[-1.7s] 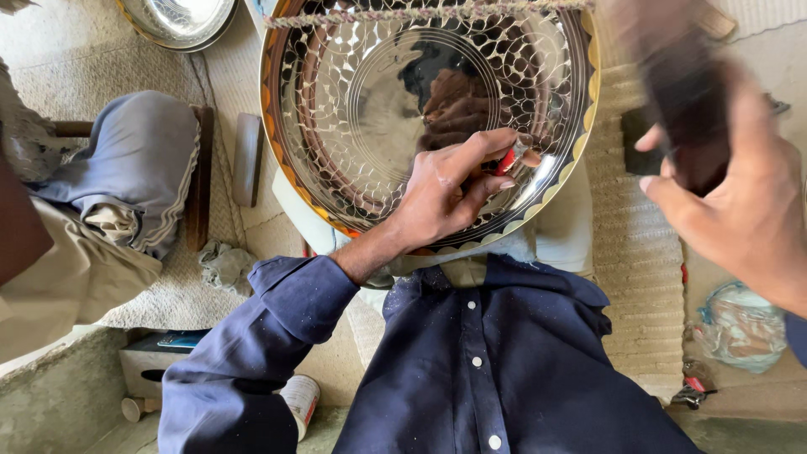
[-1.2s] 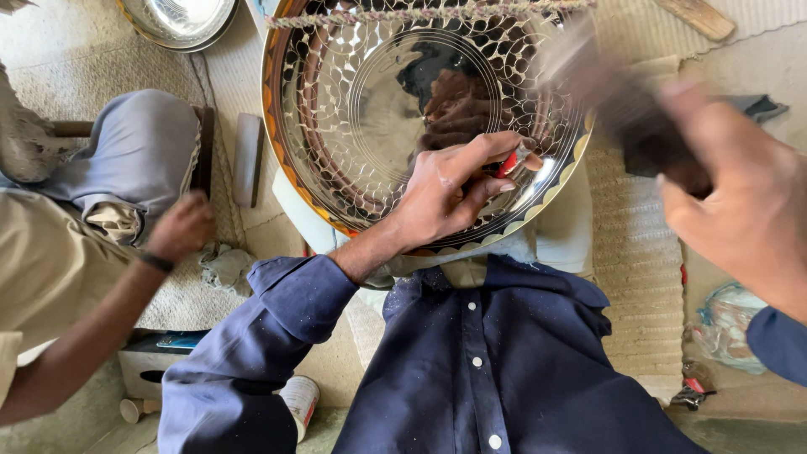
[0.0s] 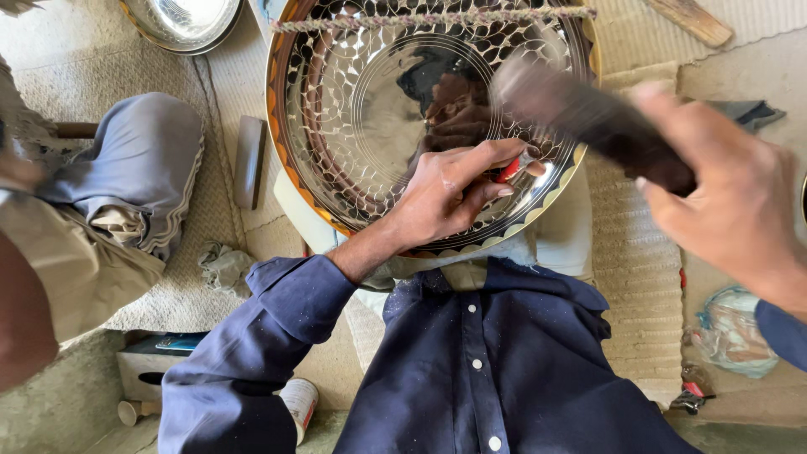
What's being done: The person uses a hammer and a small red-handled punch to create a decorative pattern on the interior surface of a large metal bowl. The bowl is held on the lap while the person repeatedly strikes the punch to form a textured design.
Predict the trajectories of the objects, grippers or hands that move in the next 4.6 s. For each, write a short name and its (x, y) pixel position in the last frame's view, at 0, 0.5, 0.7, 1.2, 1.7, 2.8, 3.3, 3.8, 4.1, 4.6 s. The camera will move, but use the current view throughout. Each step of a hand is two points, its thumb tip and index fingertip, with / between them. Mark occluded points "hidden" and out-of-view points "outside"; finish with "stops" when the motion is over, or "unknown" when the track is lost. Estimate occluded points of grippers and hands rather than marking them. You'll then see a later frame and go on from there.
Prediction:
red-handled metal punch: (512, 168) (511, 167) (511, 167) (491, 150) (488, 156) (492, 151) (489, 162) (490, 163) (493, 161) (488, 168)
dark wooden mallet stick: (593, 122) (639, 97) (625, 112) (671, 162) (674, 139) (569, 99) (544, 132) (549, 136) (600, 112) (577, 154)
left hand: (504, 189)/(520, 144) (508, 190)/(521, 141) (505, 191)/(521, 148) (493, 175)/(497, 122) (495, 176)/(493, 128) (491, 175)/(492, 131) (491, 176)/(498, 127) (492, 180)/(498, 131) (488, 180)/(496, 136) (484, 177)/(492, 143)
right hand: (649, 166)/(675, 81) (652, 175)/(641, 92) (665, 175)/(652, 97) (600, 206)/(661, 164) (607, 205)/(665, 161) (647, 161)/(602, 99) (641, 155)/(618, 87) (641, 161)/(627, 92) (649, 166)/(643, 87) (660, 190)/(637, 118)

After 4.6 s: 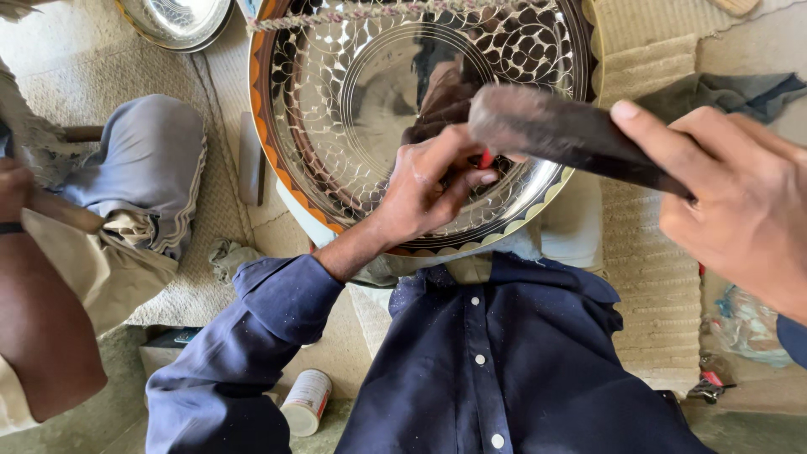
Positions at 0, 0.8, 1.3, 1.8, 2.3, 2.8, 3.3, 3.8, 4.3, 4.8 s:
red-handled metal punch: (487, 159) (483, 135) (484, 133) (488, 134) (491, 136) (494, 139) (490, 154) (477, 135) (424, 158) (434, 175)
dark wooden mallet stick: (580, 139) (779, 93) (548, 85) (617, 61) (683, 61) (657, 65) (558, 122) (654, 107) (732, 144) (717, 154)
left hand: (484, 168)/(489, 132) (488, 155)/(479, 112) (490, 156)/(482, 116) (492, 156)/(486, 106) (493, 157)/(490, 108) (495, 164)/(490, 115) (491, 168)/(491, 125) (477, 155)/(476, 117) (435, 180)/(419, 133) (450, 196)/(429, 145)
right hand: (673, 173)/(642, 97) (687, 136)/(708, 102) (659, 118)/(596, 58) (636, 119)/(614, 49) (626, 119)/(631, 71) (638, 126)/(642, 28) (666, 136)/(617, 65) (657, 156)/(698, 93) (614, 204)/(666, 164) (608, 200)/(647, 161)

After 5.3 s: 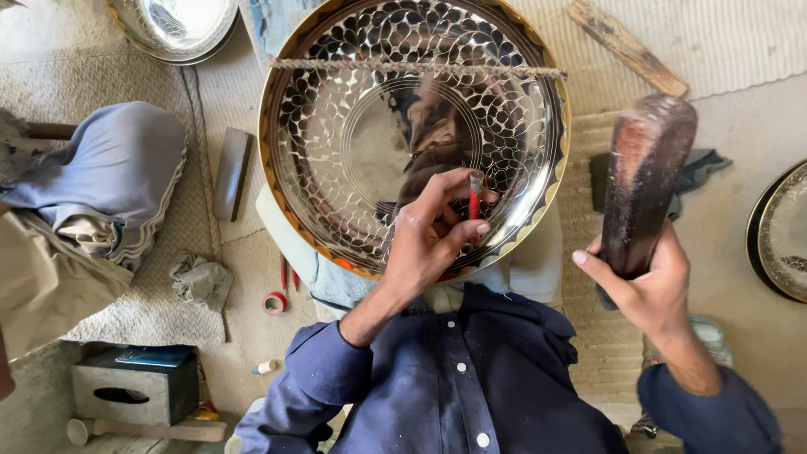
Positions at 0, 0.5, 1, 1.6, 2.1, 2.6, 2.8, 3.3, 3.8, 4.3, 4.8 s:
red-handled metal punch: (474, 201) (491, 208) (494, 208) (496, 209) (498, 204) (499, 204) (500, 204) (498, 211) (491, 203) (496, 207) hidden
dark wooden mallet stick: (641, 195) (583, 180) (585, 136) (568, 146) (605, 107) (605, 119) (615, 117) (561, 189) (582, 167) (589, 151) (629, 268)
left hand: (485, 227)/(473, 173) (493, 233)/(490, 182) (492, 233)/(494, 184) (493, 229)/(497, 179) (498, 228)/(499, 179) (497, 229)/(495, 180) (497, 229)/(496, 181) (497, 231)/(499, 183) (495, 227)/(493, 179) (494, 227)/(492, 184) outside
right hand: (584, 256)/(614, 229) (603, 239)/(642, 155) (619, 219)/(603, 137) (622, 206)/(606, 127) (624, 205)/(630, 102) (628, 213)/(606, 130) (631, 212)/(625, 123) (644, 220)/(616, 153) (644, 222)/(631, 147) (647, 215)/(604, 156) (596, 255)/(613, 245)

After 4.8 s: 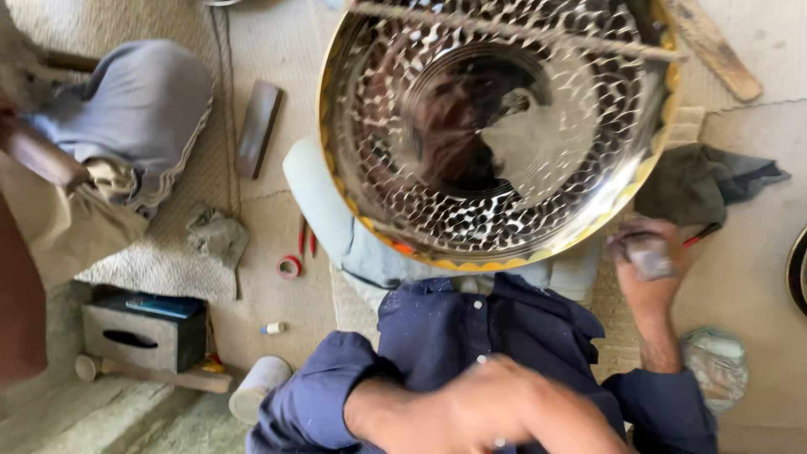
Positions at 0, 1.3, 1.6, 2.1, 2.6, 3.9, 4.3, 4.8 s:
large patterned metal bowl: (497, 113) (464, 120) (487, 119) (494, 103) stops
red-handled metal punch: hidden (436, 185) (402, 117) (456, 179) (461, 184) (469, 189) stops
dark wooden mallet stick: (646, 252) (611, 290) (611, 290) (596, 285) (716, 274) (584, 153) (588, 141) (568, 153)
left hand: outside/(554, 446) (448, 193)/(424, 168) (412, 132)/(394, 97) (463, 199)/(457, 150) (470, 205)/(461, 164) (471, 204)/(472, 175) stops
right hand: (611, 239)/(631, 229) (623, 136)/(630, 167) (568, 218)/(557, 236) (621, 292)/(613, 256) (676, 282)/(713, 239) (627, 212)/(637, 150) (620, 211)/(612, 148) (620, 217)/(600, 155)

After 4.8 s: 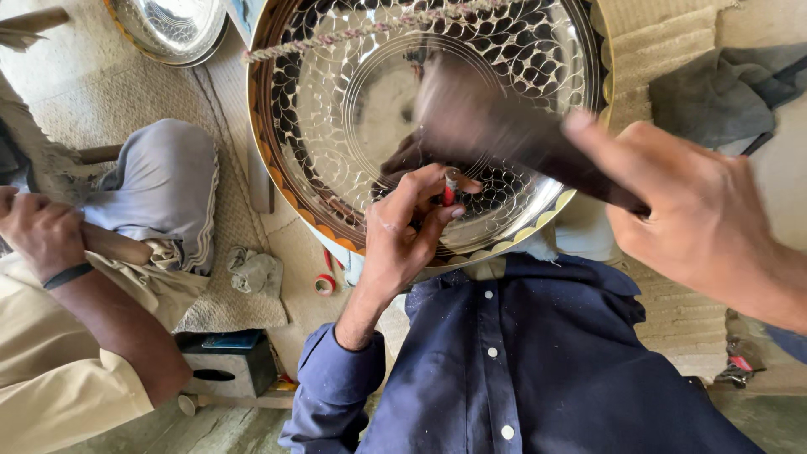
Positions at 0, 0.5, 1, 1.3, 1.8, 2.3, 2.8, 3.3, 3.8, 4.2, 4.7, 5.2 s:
dark wooden mallet stick: (530, 139) (530, 170) (561, 133) (540, 169) (585, 115) (632, 83) (543, 151) (554, 162) (583, 165) (559, 174) (558, 161) (558, 160)
left hand: (456, 207)/(445, 178) (458, 207)/(450, 176) (459, 208)/(451, 181) (458, 209)/(453, 180) (457, 209)/(457, 171) (459, 210)/(455, 175) (456, 211)/(456, 174) (457, 212)/(457, 177) (454, 222)/(445, 174) stops
right hand: (622, 187)/(570, 130) (623, 196)/(582, 135) (627, 199)/(581, 138) (622, 203)/(588, 133) (627, 199)/(600, 129) (623, 198)/(594, 121) (624, 198)/(604, 129) (631, 204)/(588, 148) (643, 213)/(626, 143) (633, 216)/(635, 136) (628, 215)/(597, 133) (632, 218)/(588, 143)

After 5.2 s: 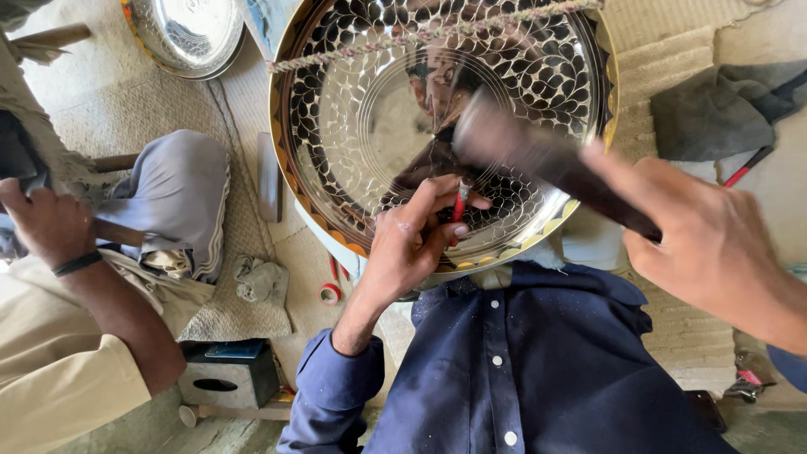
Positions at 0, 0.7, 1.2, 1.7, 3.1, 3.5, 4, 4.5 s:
dark wooden mallet stick: (557, 166) (597, 161) (579, 144) (577, 142) (561, 176) (561, 162) (563, 175) (575, 140)
left hand: (457, 228)/(458, 184) (473, 219)/(466, 166) (472, 221)/(464, 172) (469, 220)/(462, 172) (471, 219)/(469, 177) (469, 223)/(465, 173) stops
right hand: (630, 224)/(587, 151) (632, 216)/(650, 128) (643, 205)/(602, 133) (642, 203)/(607, 117) (651, 204)/(587, 139) (646, 199)/(592, 126) (645, 205)/(591, 135) (637, 205)/(595, 117)

